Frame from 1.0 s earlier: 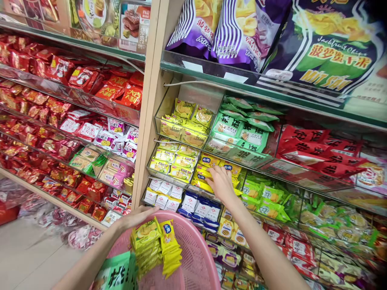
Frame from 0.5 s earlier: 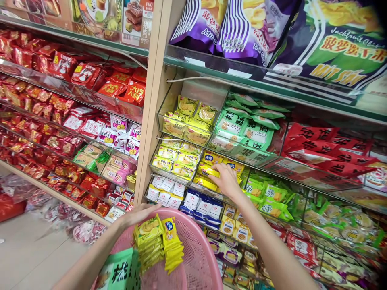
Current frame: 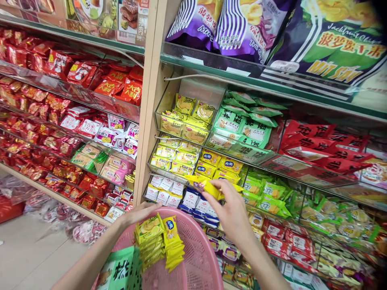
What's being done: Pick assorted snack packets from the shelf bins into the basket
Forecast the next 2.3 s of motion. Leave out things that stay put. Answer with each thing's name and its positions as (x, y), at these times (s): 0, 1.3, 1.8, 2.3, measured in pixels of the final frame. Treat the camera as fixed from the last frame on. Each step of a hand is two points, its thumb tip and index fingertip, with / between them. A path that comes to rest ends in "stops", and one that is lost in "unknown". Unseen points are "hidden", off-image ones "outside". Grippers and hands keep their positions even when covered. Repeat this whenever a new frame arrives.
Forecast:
yellow snack packet with blue logo: (207, 187) (170, 224) stops
right hand: (207, 192)/(208, 186) (175, 223)/(174, 221) (164, 243)/(176, 217) (172, 249)/(175, 219)

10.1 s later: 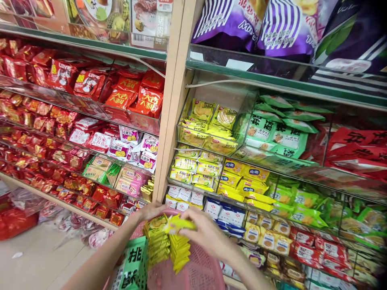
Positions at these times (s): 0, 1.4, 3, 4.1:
pink plastic basket: (169, 259) (169, 269) (168, 269) hidden
pale yellow snack packet: (180, 224) outside outside hidden
right hand: (182, 231)/(183, 226) outside/(159, 277) outside/(157, 279) (193, 200)/(190, 189)

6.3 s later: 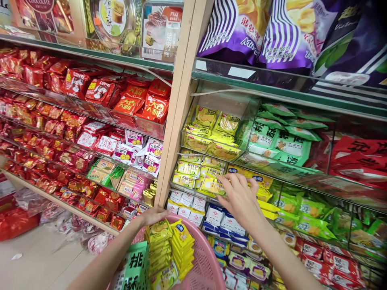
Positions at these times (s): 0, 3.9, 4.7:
pink plastic basket: (169, 266) (170, 252) hidden
right hand: (220, 192)/(217, 179) (206, 160)/(206, 167) (206, 162)/(207, 168)

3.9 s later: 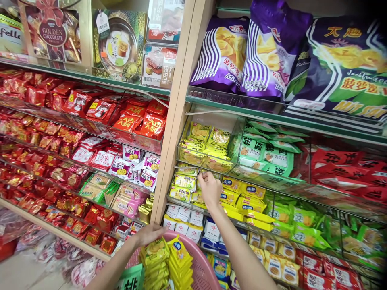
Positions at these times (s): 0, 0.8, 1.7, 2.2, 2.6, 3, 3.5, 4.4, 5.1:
pink plastic basket: (167, 275) hidden (167, 277) (168, 278) (168, 279) (167, 279) (167, 280) (168, 281) outside
pale yellow snack packet: (204, 176) (203, 178) (205, 178) (204, 180) (202, 180) (202, 181) (202, 181) (203, 191) (165, 273)
right hand: (202, 173)/(202, 180) (202, 175)/(203, 181) (203, 181)/(208, 175) (200, 184)/(206, 172) (201, 188)/(204, 170) (205, 192)/(203, 171) (206, 188)/(204, 171) (202, 197)/(206, 180) outside/(165, 262)

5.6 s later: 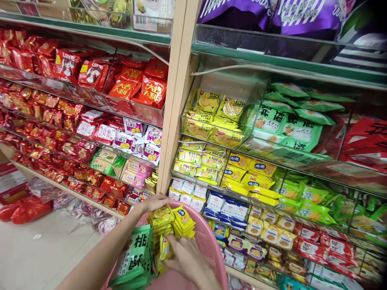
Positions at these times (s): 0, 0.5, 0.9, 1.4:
pale yellow snack packet: (165, 248) (162, 255) (166, 254) (165, 254)
right hand: (167, 264)/(167, 243) (166, 270)/(165, 246) (169, 269)/(164, 231) (170, 261)/(164, 232)

